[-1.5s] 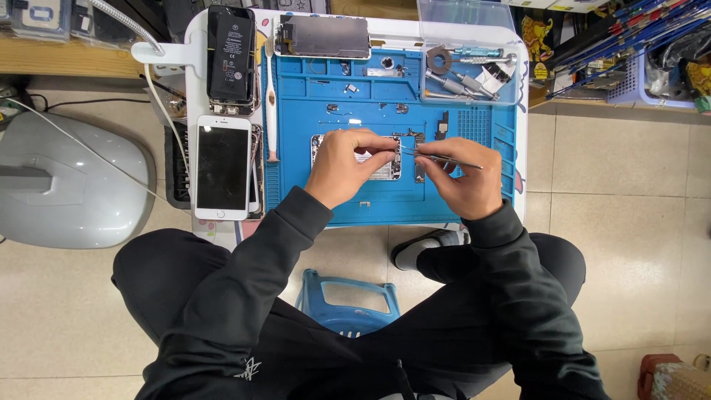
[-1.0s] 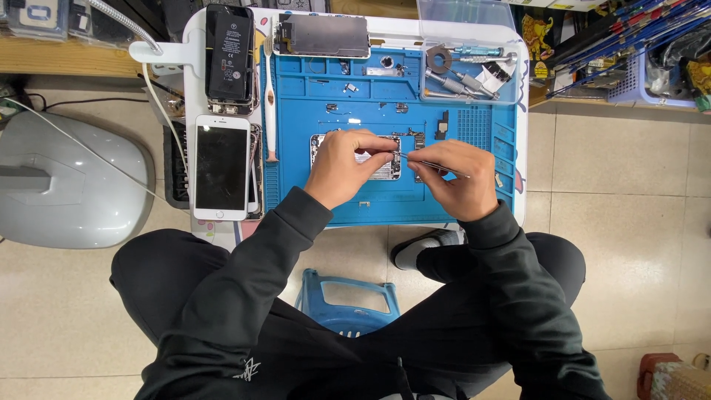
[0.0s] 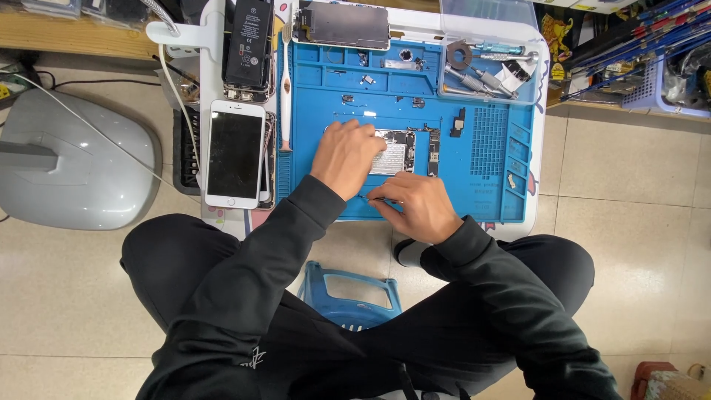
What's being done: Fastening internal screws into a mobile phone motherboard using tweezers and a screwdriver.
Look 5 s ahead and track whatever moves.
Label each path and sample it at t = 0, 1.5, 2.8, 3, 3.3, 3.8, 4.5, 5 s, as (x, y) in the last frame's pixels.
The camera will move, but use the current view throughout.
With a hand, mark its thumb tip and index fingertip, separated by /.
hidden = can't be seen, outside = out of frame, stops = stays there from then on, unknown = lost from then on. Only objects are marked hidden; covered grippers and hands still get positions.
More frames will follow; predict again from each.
metal tweezers: (384, 200) (383, 198) (382, 199) (381, 198) (381, 197) (410, 183) (520, 103) (497, 142)
left hand: (371, 153)/(379, 150) (363, 155)/(382, 150) (362, 154)/(382, 150) (362, 154)/(382, 151) (361, 154)/(383, 151) (362, 155)/(383, 151) (367, 156)/(379, 154) (375, 133)/(371, 166)
right hand: (375, 197)/(373, 200) (375, 197)/(371, 197) (374, 198)/(369, 200) (375, 196)/(371, 198) (372, 197)/(368, 197) (394, 186)/(388, 182) (513, 119)/(513, 108) (497, 153)/(492, 146)

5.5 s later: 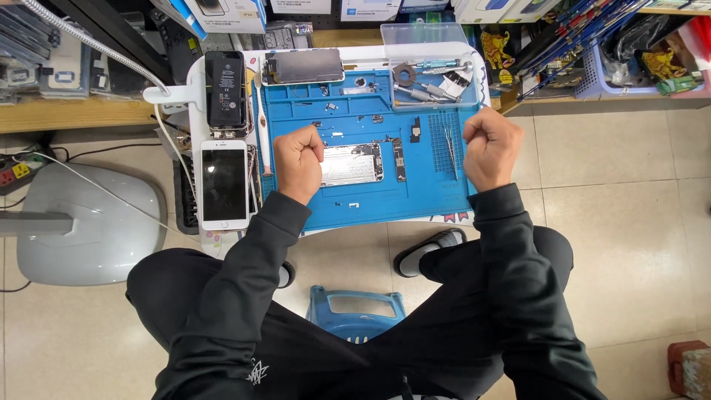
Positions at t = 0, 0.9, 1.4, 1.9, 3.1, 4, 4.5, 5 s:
left hand: (305, 140)/(320, 163) (428, 238)/(429, 272) (411, 218)/(402, 262) (369, 145)/(394, 181) (341, 104)/(366, 116) (392, 163)/(400, 172) (392, 170)/(395, 184) (408, 179)/(402, 178)
right hand: (484, 118)/(464, 142) (421, 249)/(383, 202) (381, 208)/(374, 234) (389, 177)/(362, 185) (347, 141)/(348, 172) (348, 178)/(350, 225) (386, 175)/(385, 181) (429, 147)/(373, 142)

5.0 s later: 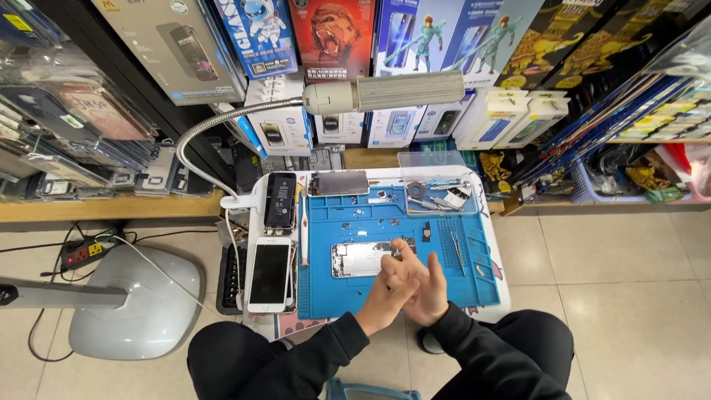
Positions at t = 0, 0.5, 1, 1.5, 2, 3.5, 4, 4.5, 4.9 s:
silver precision screwdriver: (440, 202) (440, 202) (440, 202) (440, 202) (440, 202) (455, 212) (434, 252) (419, 265) (412, 264)
left hand: (417, 280)/(413, 278) (394, 287)/(392, 257) (235, 312)/(227, 307) (237, 314)/(232, 312) (234, 313)/(230, 311) (385, 289)/(383, 270) (386, 283)/(388, 272) stops
right hand: (431, 258)/(390, 251) (421, 274)/(407, 267) (555, 275)/(537, 296) (563, 271)/(537, 290) (560, 271)/(533, 286) (450, 215)/(458, 213) (419, 257)/(419, 252) (404, 268)/(404, 264) (399, 268)/(400, 266)

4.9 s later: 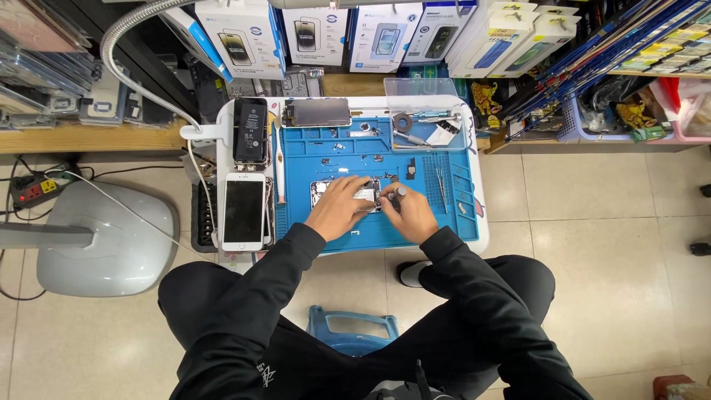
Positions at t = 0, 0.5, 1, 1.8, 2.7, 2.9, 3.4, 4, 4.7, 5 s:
silver precision screwdriver: (396, 193) (392, 194) (390, 196) (392, 189) (391, 191) (390, 191) (390, 191) (387, 193) (385, 199) (380, 200)

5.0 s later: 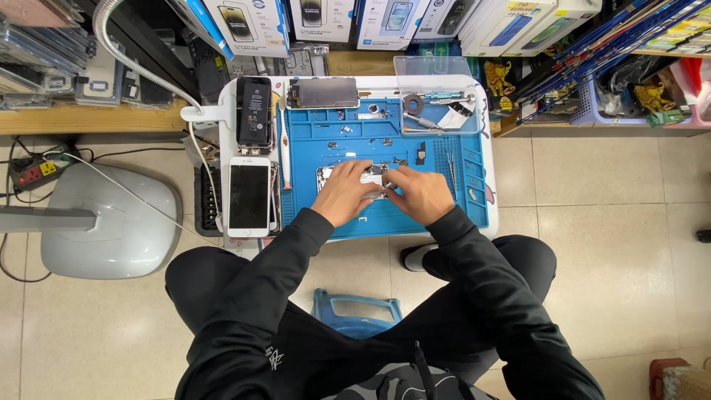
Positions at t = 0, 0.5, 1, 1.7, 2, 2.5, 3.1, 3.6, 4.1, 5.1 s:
left hand: (370, 198)/(376, 189) (367, 202)/(372, 192) (375, 211)/(380, 194) (375, 212)/(379, 194) (375, 212)/(380, 195) (375, 212)/(379, 195) (374, 207)/(380, 194) stops

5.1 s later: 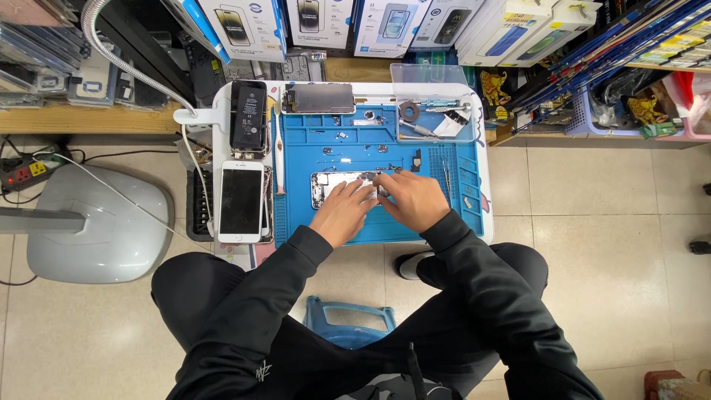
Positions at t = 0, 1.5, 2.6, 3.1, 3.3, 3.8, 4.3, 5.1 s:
metal tweezers: (447, 177) (447, 177) (447, 177) (451, 174) (449, 175) (412, 193) (402, 189) (394, 193)
silver precision screwdriver: (382, 188) (433, 145) (437, 128) stops
right hand: (381, 198)/(381, 189) (420, 148)/(422, 140) (447, 154)/(449, 154) (445, 175)/(452, 171) (448, 177)/(447, 171) (415, 187)/(411, 182) (390, 194)/(390, 196) (390, 196)/(392, 193)

